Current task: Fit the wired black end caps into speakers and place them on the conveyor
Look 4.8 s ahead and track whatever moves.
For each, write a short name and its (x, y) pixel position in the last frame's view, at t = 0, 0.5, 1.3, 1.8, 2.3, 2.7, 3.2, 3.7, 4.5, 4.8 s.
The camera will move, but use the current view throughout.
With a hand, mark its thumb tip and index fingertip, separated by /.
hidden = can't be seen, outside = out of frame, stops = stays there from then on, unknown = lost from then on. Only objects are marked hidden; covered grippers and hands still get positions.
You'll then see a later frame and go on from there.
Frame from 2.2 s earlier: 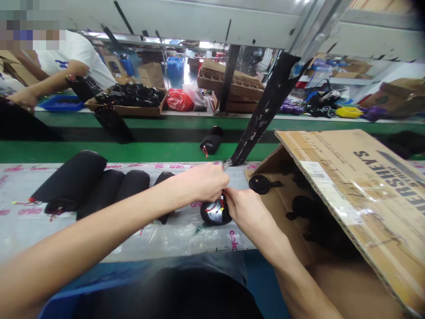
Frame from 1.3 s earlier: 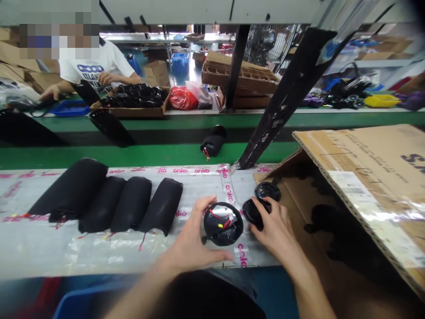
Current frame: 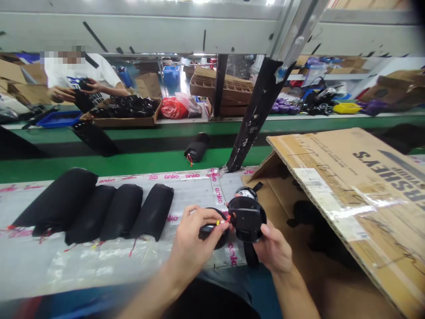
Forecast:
black cylindrical speaker: (214, 229) (213, 231) (207, 230) (209, 229) (211, 228) (209, 229) (208, 229) (207, 229) (201, 228) (205, 228)
black end cap with strap: (247, 218) (241, 223) (240, 227) (239, 228) (242, 232) (234, 234) (233, 231) (234, 231) (216, 231) (212, 228)
left hand: (223, 220)/(221, 222) (226, 220)/(226, 224) (219, 228)/(215, 219) (217, 225)/(221, 228) (219, 226)/(224, 228) (217, 228)/(218, 231) (210, 224)/(212, 229) (216, 229)/(217, 232) (188, 217)/(204, 205) (199, 218)/(213, 206)
right hand: (257, 219)/(233, 200) (250, 242)/(233, 200) (234, 243)/(235, 204) (234, 241)/(233, 204) (236, 249)/(232, 207) (229, 257)/(228, 208) (225, 248)/(227, 205) (228, 249)/(228, 203) (210, 253)/(212, 204) (212, 252)/(215, 206)

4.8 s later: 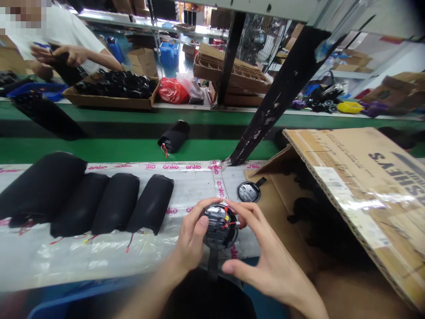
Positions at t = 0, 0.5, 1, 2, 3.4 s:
black end cap with strap: (220, 225) (216, 229) (217, 237) (218, 225) (222, 226)
left hand: (207, 215)/(220, 201) (199, 220)/(206, 210) (199, 233)/(205, 220) (213, 201)/(231, 205) (213, 201)/(230, 208)
right hand: (220, 251)/(225, 202) (233, 233)/(233, 218) (232, 242)/(232, 223) (239, 230)/(236, 218) (226, 242)/(235, 219)

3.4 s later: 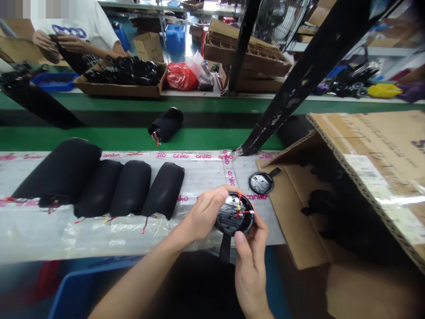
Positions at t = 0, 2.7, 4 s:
black cylindrical speaker: (230, 218) (180, 98) (180, 98)
black end cap with strap: (234, 214) (176, 78) (176, 78)
black cylindrical speaker: (166, 125) (200, 175) (230, 209)
black end cap with strap: (261, 183) (262, 203) (248, 208)
left hand: (227, 188)/(244, 197) (203, 201)/(203, 136) (229, 200)/(234, 189)
right hand: (239, 229)/(248, 208) (270, 202)/(263, 188) (245, 184)/(241, 188)

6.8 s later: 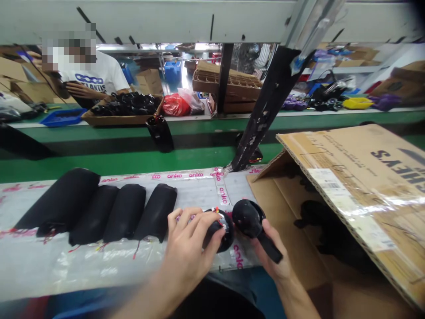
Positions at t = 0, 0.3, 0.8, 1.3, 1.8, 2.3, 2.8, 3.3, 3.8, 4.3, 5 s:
black end cap with strap: (248, 218) (254, 220) (249, 213) (241, 220) (240, 222) (239, 223) (239, 223) (242, 225) (235, 228) (233, 236) (235, 224)
left hand: (218, 225)/(222, 220) (226, 221)/(226, 222) (224, 221)/(229, 225) (219, 216)/(225, 218) (217, 225)/(224, 228) (222, 220)/(224, 226) (216, 221)/(218, 224) (223, 223)/(228, 228) (215, 224)/(220, 229) (217, 234)/(228, 225) (217, 227)/(224, 229)
right hand: (256, 217)/(243, 204) (267, 221)/(247, 198) (259, 222)/(247, 194) (237, 237)/(239, 197) (238, 236)/(237, 199) (243, 246)/(242, 200) (237, 250)/(241, 198) (242, 254)/(245, 198) (227, 259)/(235, 203) (238, 255)/(225, 213) (231, 250)/(237, 199)

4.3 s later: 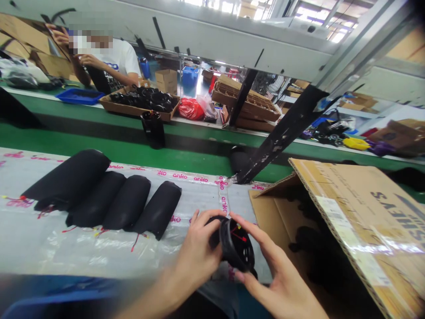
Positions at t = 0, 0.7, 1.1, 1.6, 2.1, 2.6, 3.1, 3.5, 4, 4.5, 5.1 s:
black end cap with strap: (237, 245) (240, 234) (234, 242) (232, 240) (226, 238) (232, 231) (237, 231) (234, 234) (230, 237) (232, 233) (231, 237)
left hand: (220, 240)/(233, 234) (222, 234)/(230, 237) (221, 236)/(225, 230) (222, 238)/(220, 237) (210, 230)/(220, 213) (206, 221)/(215, 214) (209, 218)/(217, 217) (211, 218)/(228, 214) stops
right hand: (240, 265)/(236, 221) (236, 258)/(248, 210) (232, 263)/(240, 217) (224, 269)/(239, 215) (212, 262)/(229, 209) (237, 241)/(240, 224) (240, 242)/(240, 229) (241, 243)/(239, 228) (227, 258)/(237, 230) (236, 249)/(239, 233) (232, 255)/(237, 230)

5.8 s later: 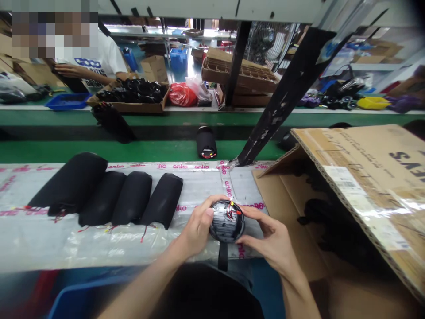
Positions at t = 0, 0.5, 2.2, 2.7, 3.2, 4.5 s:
black cylindrical speaker: (222, 223) (221, 223) hidden (142, 121) stops
black end cap with strap: (226, 222) (224, 221) hidden (135, 106) stops
black cylindrical speaker: (207, 142) (207, 142) (207, 142) (177, 139) (216, 178) (225, 220)

